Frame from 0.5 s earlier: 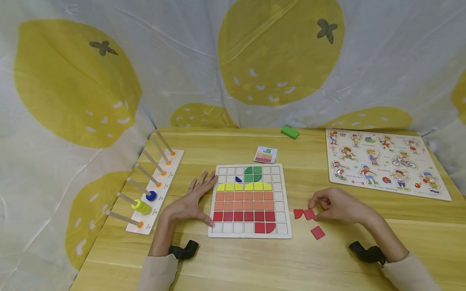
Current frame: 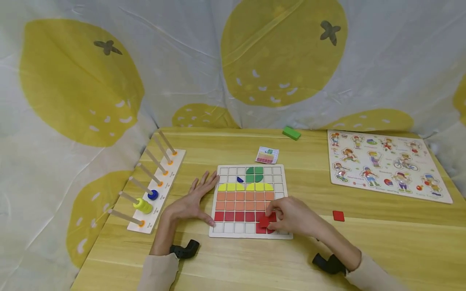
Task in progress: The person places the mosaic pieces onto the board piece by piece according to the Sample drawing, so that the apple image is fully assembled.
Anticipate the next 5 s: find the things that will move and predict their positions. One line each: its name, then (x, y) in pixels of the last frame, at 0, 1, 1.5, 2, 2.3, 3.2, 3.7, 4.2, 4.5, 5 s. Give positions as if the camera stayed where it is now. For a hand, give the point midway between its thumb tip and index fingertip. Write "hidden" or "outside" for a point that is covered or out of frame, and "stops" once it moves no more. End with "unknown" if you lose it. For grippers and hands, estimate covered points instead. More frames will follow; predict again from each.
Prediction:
red square mosaic tile: (265, 221) (250, 229) stops
red square mosaic tile: (320, 233) (320, 233) (320, 233) (313, 229) (312, 221) (240, 230) stops
right hand: (264, 224) (244, 230) (272, 219) (309, 232) (306, 223) (235, 233) (233, 230) (260, 218) (322, 216) (339, 218)

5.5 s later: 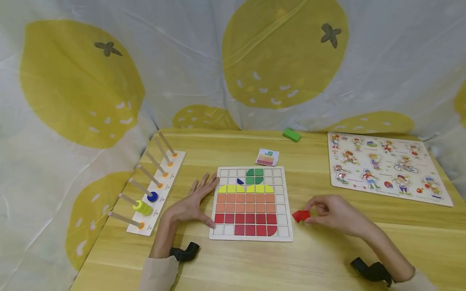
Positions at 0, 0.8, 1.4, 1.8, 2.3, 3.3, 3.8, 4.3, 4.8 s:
red square mosaic tile: (304, 215) (229, 230) (228, 230) (229, 230) (229, 230) (229, 230) (229, 230) (229, 230) hidden
red quarter-circle mosaic tile: (296, 216) (296, 216) (296, 216) (296, 216) (296, 215) (297, 222) (297, 220) (271, 215) (220, 230)
right hand: (300, 219) (223, 232) (222, 232) (254, 216) (292, 219) (297, 224) (295, 223) (268, 219) (216, 235)

